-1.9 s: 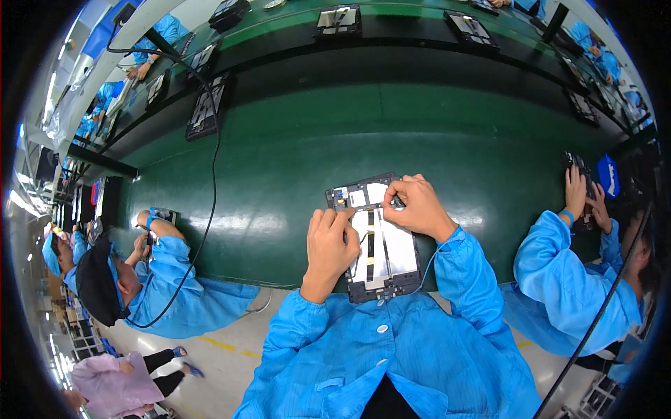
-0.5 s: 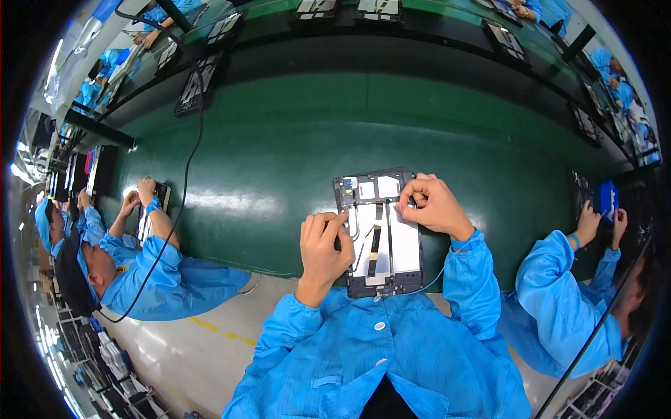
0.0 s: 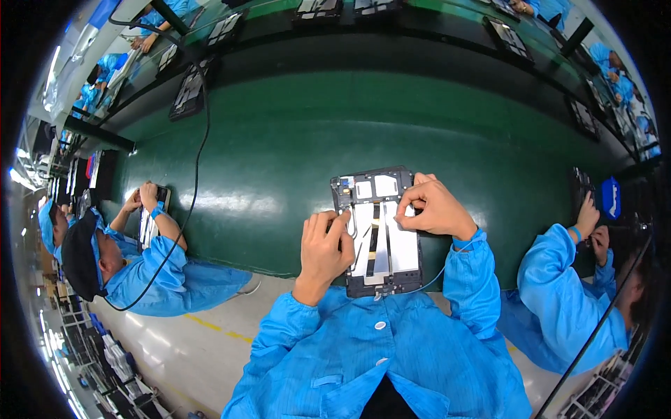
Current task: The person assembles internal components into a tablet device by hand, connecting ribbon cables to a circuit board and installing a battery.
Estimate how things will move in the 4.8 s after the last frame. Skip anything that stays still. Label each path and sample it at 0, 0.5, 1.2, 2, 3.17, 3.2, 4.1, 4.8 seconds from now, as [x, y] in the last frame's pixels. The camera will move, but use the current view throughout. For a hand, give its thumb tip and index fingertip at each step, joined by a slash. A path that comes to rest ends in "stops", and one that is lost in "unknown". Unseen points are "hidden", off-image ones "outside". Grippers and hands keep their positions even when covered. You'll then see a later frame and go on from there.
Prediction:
left hand: [342, 232]/[347, 213] [333, 225]/[337, 212] [345, 220]/[345, 212] [336, 231]/[341, 215] [340, 235]/[345, 218] [340, 236]/[346, 219] [377, 240]/[381, 231] [391, 237]/[401, 215]
right hand: [402, 223]/[403, 216] [401, 223]/[404, 218] [400, 222]/[405, 218] [402, 229]/[403, 225] [402, 221]/[410, 219] [403, 221]/[411, 220] [414, 205]/[419, 204] [413, 204]/[420, 203]

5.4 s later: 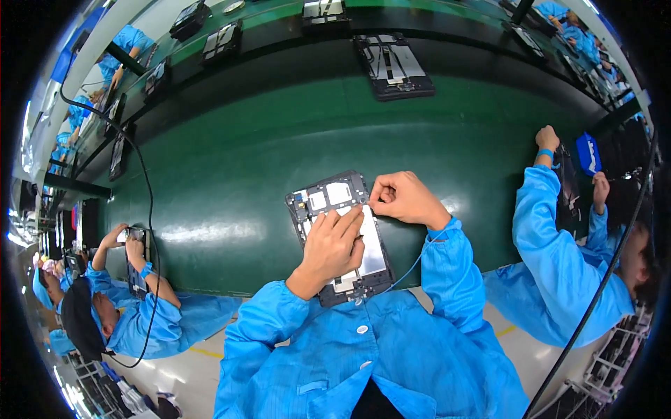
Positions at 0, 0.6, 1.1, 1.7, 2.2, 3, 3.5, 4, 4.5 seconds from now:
left hand: [355, 240]/[360, 214] [354, 235]/[360, 215] [354, 236]/[361, 215] [354, 231]/[360, 210] [354, 227]/[361, 209] [351, 227]/[359, 208] [352, 219]/[357, 207] stops
right hand: [371, 206]/[377, 202] [371, 207]/[376, 203] [363, 196]/[368, 194] [347, 195]/[349, 189] [347, 197]/[347, 189] [344, 195]/[343, 191] [344, 194]/[343, 190] [362, 193]/[345, 162] [369, 205]/[344, 174]

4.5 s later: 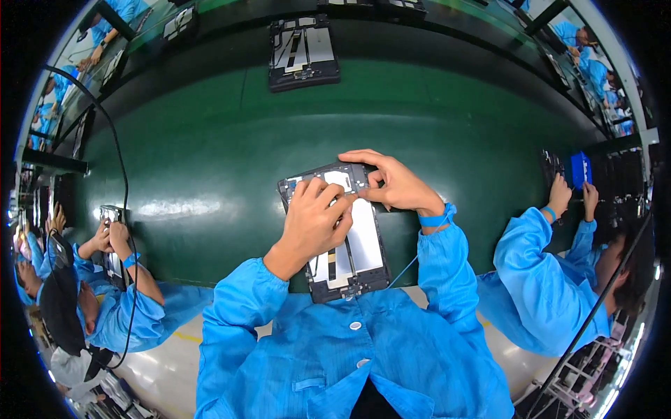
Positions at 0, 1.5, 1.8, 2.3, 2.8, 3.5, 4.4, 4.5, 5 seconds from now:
left hand: [346, 211]/[353, 198] [299, 254]/[299, 239] [300, 271]/[303, 257] [301, 275]/[308, 263] [301, 272]/[306, 261] [303, 276]/[307, 265] [306, 278]/[306, 258] [306, 275]/[301, 255] [305, 274]/[301, 244]
right hand: [363, 196]/[339, 159] [371, 159]/[364, 142] [346, 208]/[332, 201] [321, 243]/[308, 241] [315, 239]/[307, 238] [323, 241]/[316, 235] [316, 231]/[309, 230] [312, 231]/[308, 230] [312, 222]/[308, 221]

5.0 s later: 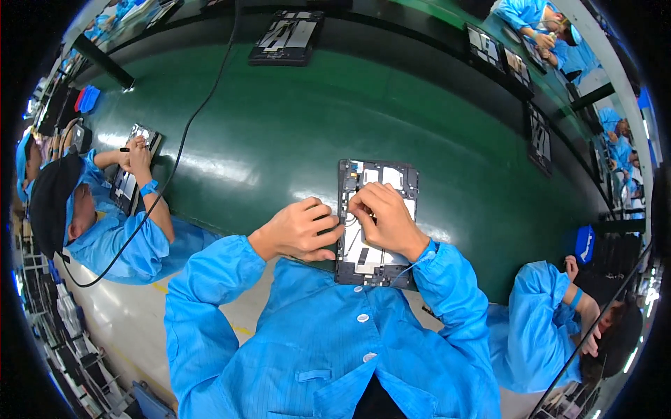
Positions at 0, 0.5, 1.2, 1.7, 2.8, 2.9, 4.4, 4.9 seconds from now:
open tablet chassis with ribbon cables: [376, 223] [399, 221] [419, 218] [423, 222] [421, 233] [420, 232] [403, 215] [434, 76]
left hand: [336, 258]/[341, 230] [336, 253]/[339, 223] [324, 242]/[336, 225] [324, 239]/[334, 224] [335, 213]/[340, 200] [334, 212]/[339, 199] [376, 275]/[406, 246] [383, 112]/[384, 84]
right hand: [359, 212]/[358, 210] [358, 209]/[356, 210] [353, 208]/[352, 210] [351, 202]/[353, 202] [351, 186]/[355, 181] [350, 185]/[355, 180] [448, 157]/[450, 155] [461, 135]/[468, 124]

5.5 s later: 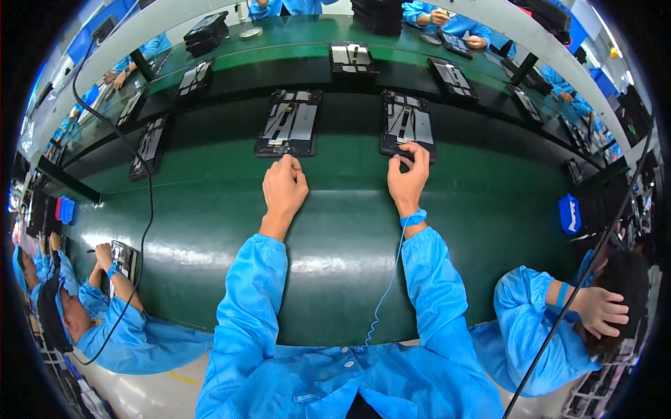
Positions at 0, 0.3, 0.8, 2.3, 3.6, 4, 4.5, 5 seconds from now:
open tablet chassis with ribbon cables: [408, 124] [415, 119] [421, 117] [281, 341] [354, 321] [367, 314] [376, 309] [372, 305]
left hand: [295, 172]/[295, 170] [298, 173]/[299, 171] [298, 174]/[299, 172] [303, 267]/[318, 230] [318, 282]/[338, 246] [319, 278]/[340, 239] stops
right hand: [395, 156]/[401, 147] [407, 159]/[408, 143] [420, 148]/[424, 130] [353, 345]/[344, 343] [351, 248]/[356, 243] [354, 250]/[358, 243] [358, 249]/[363, 246] [356, 252]/[357, 249]

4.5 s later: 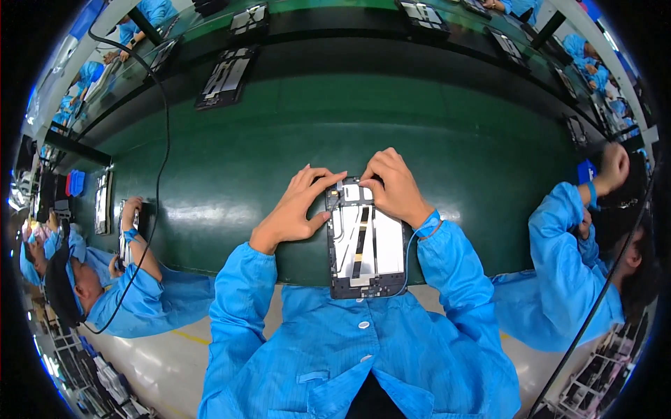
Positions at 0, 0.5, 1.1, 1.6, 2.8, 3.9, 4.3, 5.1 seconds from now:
left hand: [323, 217]/[345, 175] [323, 219]/[340, 172] [322, 214]/[344, 172] [322, 213]/[343, 172] [319, 214]/[330, 193] [324, 228]/[325, 212] [334, 235]/[328, 212] [323, 236]/[326, 216]
right hand: [364, 185]/[369, 182] [361, 188]/[361, 185] [362, 203]/[362, 197] [368, 193]/[362, 193] [373, 206]/[368, 207] [374, 218]/[369, 218] [371, 213]/[368, 208] [381, 213]/[382, 206]

